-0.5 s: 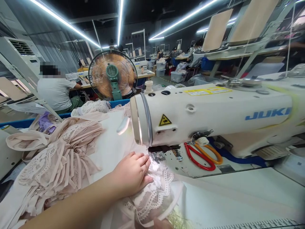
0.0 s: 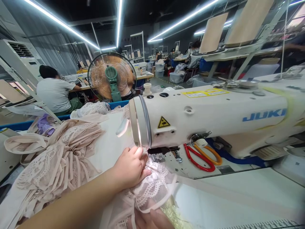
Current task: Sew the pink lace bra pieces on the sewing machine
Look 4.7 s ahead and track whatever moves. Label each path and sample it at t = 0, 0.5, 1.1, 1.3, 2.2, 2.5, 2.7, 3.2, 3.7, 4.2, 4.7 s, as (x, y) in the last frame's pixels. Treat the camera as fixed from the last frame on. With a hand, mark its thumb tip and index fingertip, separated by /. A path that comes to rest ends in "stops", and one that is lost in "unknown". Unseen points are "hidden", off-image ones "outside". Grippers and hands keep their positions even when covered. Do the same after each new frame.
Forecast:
pink lace bra piece: (145, 190) (134, 193) (128, 210) (129, 207) (126, 192) (125, 190) (125, 188) (124, 181) (125, 180) (126, 189) (137, 191)
left hand: (151, 172)/(143, 162) (132, 194)/(144, 171) (150, 202)/(157, 190) (152, 206)/(158, 200) (146, 172)/(148, 172) (143, 174)/(150, 171) (143, 170)/(149, 169) (141, 160)/(147, 159) (141, 177)/(142, 177) (138, 159)/(136, 164) (137, 175)/(143, 171)

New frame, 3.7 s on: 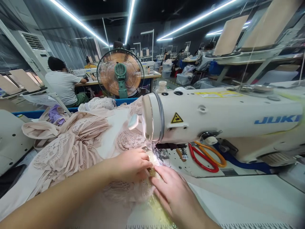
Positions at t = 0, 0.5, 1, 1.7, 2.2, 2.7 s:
pink lace bra piece: (131, 170) (133, 178) (141, 182) (144, 179) (143, 177) (142, 172)
left hand: (146, 170)/(147, 169) (145, 152)/(143, 157) (142, 168)/(147, 165) (147, 162)/(146, 164) (150, 158)/(148, 161) (144, 156)/(145, 155)
right hand: (156, 186)/(151, 180) (154, 213)/(148, 183) (167, 192)/(156, 182) (168, 181)/(160, 180) (167, 179)/(159, 176) (166, 174)/(160, 172)

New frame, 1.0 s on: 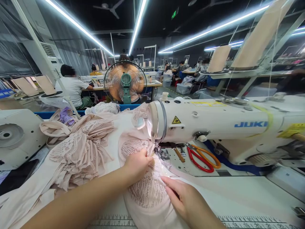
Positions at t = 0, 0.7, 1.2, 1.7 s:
pink lace bra piece: (145, 178) (147, 176) (147, 175) (146, 170)
left hand: (146, 166)/(150, 164) (150, 161)/(149, 163) (153, 158)/(151, 161) (148, 155)/(148, 156)
right hand: (168, 186)/(158, 179) (169, 178)/(162, 178) (168, 176)/(161, 174) (168, 172)/(162, 170)

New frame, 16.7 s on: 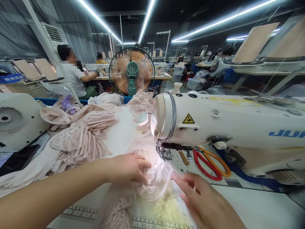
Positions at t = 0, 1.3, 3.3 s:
pink lace bra piece: (143, 175) (137, 180) (138, 171)
left hand: (138, 184)/(147, 184) (156, 195)/(163, 183) (150, 158)/(144, 156)
right hand: (189, 192)/(172, 174) (173, 192)/(162, 180) (149, 203)/(144, 198)

